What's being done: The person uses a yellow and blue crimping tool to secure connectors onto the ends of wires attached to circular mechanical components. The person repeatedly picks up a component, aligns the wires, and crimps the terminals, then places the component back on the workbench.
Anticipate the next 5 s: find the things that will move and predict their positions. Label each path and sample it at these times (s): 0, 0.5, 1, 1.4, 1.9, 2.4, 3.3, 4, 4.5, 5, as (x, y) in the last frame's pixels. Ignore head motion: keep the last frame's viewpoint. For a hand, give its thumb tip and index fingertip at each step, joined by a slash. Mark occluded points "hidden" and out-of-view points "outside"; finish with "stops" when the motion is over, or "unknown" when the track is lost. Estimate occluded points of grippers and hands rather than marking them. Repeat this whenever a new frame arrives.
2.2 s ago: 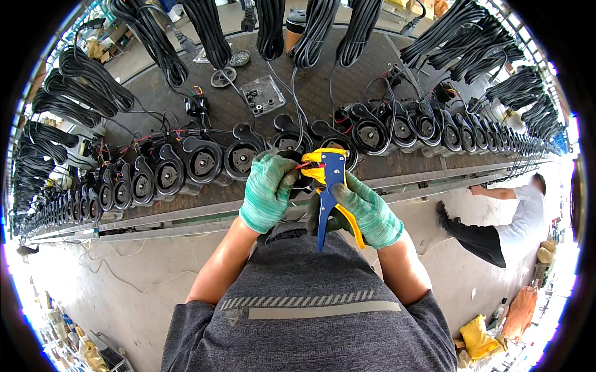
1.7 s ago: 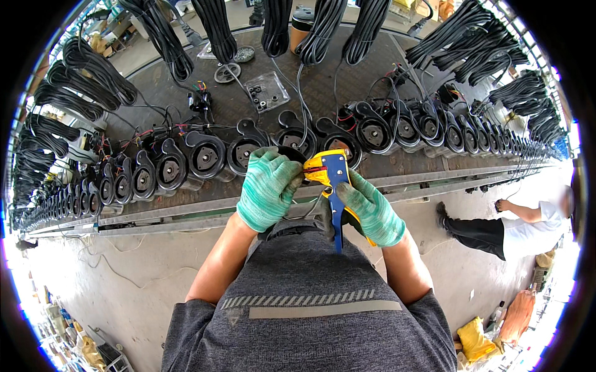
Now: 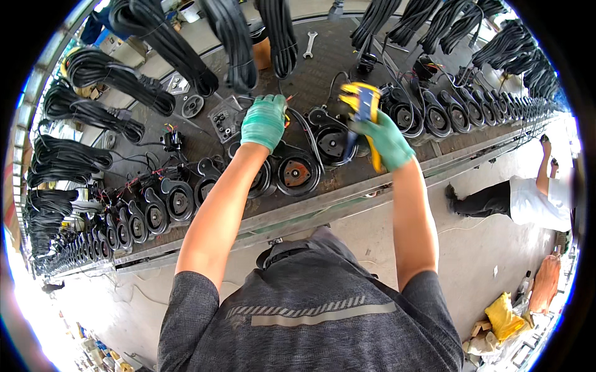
yellow and blue crimping tool: (363, 107) (420, 207) (410, 213) (409, 222) (370, 185) (343, 195) (322, 139) (392, 132) (395, 153) (378, 161)
black round component with wires: (321, 117) (321, 117) (315, 111) (311, 94) (314, 156) (307, 168) (314, 174) (319, 173) (326, 172) (338, 175)
left hand: (280, 107)/(280, 103) (295, 95)/(289, 94) (322, 106)/(322, 100) (311, 75)/(313, 78) (298, 127)/(312, 132) (287, 143)/(303, 143) (320, 165)/(321, 156) (307, 161)/(306, 152) (318, 153)/(311, 145) (336, 165)/(336, 152)
right hand: (350, 125)/(348, 116) (412, 211)/(409, 202) (401, 218)/(398, 210) (400, 227)/(398, 220) (348, 200)/(363, 180) (321, 204)/(333, 177) (331, 159)/(324, 141) (377, 148)/(372, 140) (401, 171)/(384, 156) (387, 191)/(362, 171)

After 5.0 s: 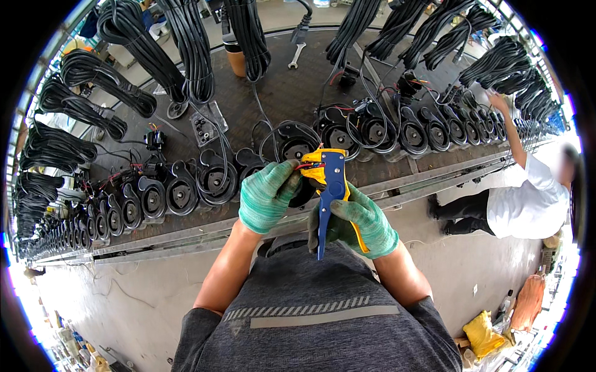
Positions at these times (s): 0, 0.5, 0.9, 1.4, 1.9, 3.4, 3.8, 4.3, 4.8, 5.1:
yellow and blue crimping tool: (332, 174) (330, 178) (377, 169) (401, 195) (409, 212) (418, 192) (369, 147) (361, 141) (374, 145) (379, 130)
black round component with wires: (298, 186) (296, 188) (297, 181) (292, 76) (276, 96) stops
black round component with wires: (332, 118) (332, 118) (332, 118) (332, 118) (333, 116) (303, 92) (319, 133) (329, 153) (343, 164) (351, 161)
left hand: (294, 176)/(295, 163) (293, 180)/(293, 168) (286, 158)/(283, 149) (292, 70)/(291, 65) (349, 102)/(356, 103) (300, 77)/(309, 93) (309, 124)/(307, 125) (331, 148)/(343, 135) (354, 176)/(360, 146) (355, 153)/(364, 137)
right hand: (335, 205)/(316, 183) (334, 202)/(320, 188) (380, 192)/(363, 180) (402, 207)/(390, 198) (407, 221)/(398, 213) (398, 205)/(401, 194) (351, 160)/(357, 144) (345, 157)/(343, 145) (361, 161)/(362, 142) (367, 143)/(370, 126)

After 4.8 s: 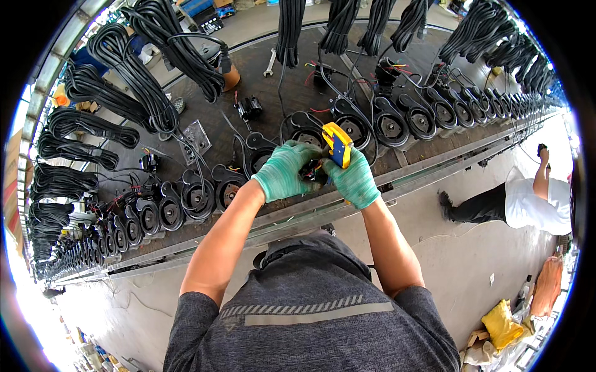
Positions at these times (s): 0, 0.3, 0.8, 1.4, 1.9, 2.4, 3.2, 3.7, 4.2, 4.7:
yellow and blue crimping tool: (337, 146) (336, 130) (330, 127) (329, 122) (336, 119) (353, 129) (336, 158) (352, 156) (389, 183) (412, 202)
black round component with wires: (313, 168) (320, 165) (310, 159) (312, 160) (315, 157) (304, 162) (300, 170) (304, 168) (297, 89) (280, 108)
left hand: (319, 180)/(323, 149) (319, 157)/(326, 139) (308, 144)/(311, 134) (308, 142)/(308, 131) (317, 143)/(316, 132) (306, 139)/(305, 135) (306, 158)/(308, 148) (308, 154)/(308, 143) (290, 63)/(285, 59) (297, 95)/(295, 86)
right hand: (324, 164)/(325, 144) (324, 146)/(327, 127) (317, 145)/(322, 126) (315, 141)/(315, 128) (318, 133)/(319, 123) (338, 137)/(333, 132) (339, 171)/(330, 162) (355, 164)/(341, 160) (391, 187)/(379, 187) (414, 204)/(400, 204)

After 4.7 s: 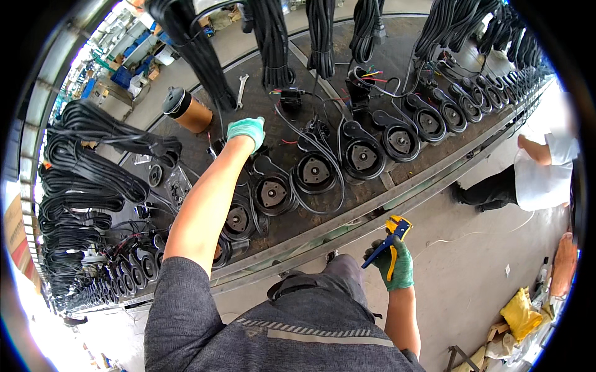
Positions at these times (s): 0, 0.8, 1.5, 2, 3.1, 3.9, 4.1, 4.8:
yellow and blue crimping tool: (397, 233) (412, 236) (367, 208) (309, 197) (343, 167) (420, 201) (428, 215) (425, 208)
black round component with wires: (250, 147) hidden hidden (236, 173) stops
black round component with wires: (317, 133) (309, 132) (257, 165) (267, 182) (282, 164) (270, 143) stops
black round component with wires: (291, 100) (291, 100) (291, 100) (291, 100) (291, 100) (291, 100) (291, 100) (280, 116)
left hand: (263, 131)/(260, 121) (283, 141)/(289, 137) (253, 178)/(256, 168) (274, 189)/(281, 177) (286, 163)/(285, 155) (261, 86)/(278, 90) (271, 102)/(282, 107) (274, 113)/(271, 107)
right hand: (398, 237)/(384, 236) (412, 238)/(401, 238) (368, 220)/(355, 214) (302, 225)/(305, 199) (342, 188)/(335, 166) (417, 208)/(411, 204) (425, 219)/(421, 215) (422, 213)/(418, 212)

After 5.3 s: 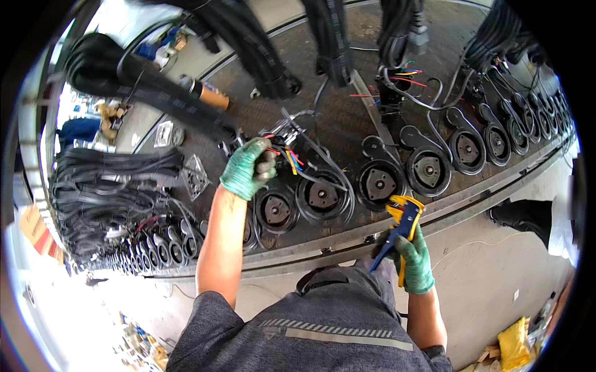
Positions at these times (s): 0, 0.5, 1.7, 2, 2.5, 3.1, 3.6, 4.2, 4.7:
yellow and blue crimping tool: (406, 218) (319, 213) (327, 206) (324, 205) (329, 205) (344, 198) (334, 204) (334, 201) (374, 202)
black round component with wires: (283, 136) (279, 168) stops
left hand: (261, 141)/(265, 144) (271, 187)/(277, 196) (290, 186)/(289, 190) (292, 187)/(290, 190) (297, 188)/(295, 192) (294, 181)/(292, 188) (299, 183)/(297, 188) (303, 183)/(302, 188) (289, 170)/(288, 177)
right hand: (397, 239)/(396, 217) (316, 238)/(321, 203) (327, 232)/(334, 194) (322, 228)/(324, 196) (327, 223)/(335, 195) (338, 220)/(349, 184) (334, 223)/(339, 192) (332, 220)/(342, 190) (371, 218)/(372, 192)

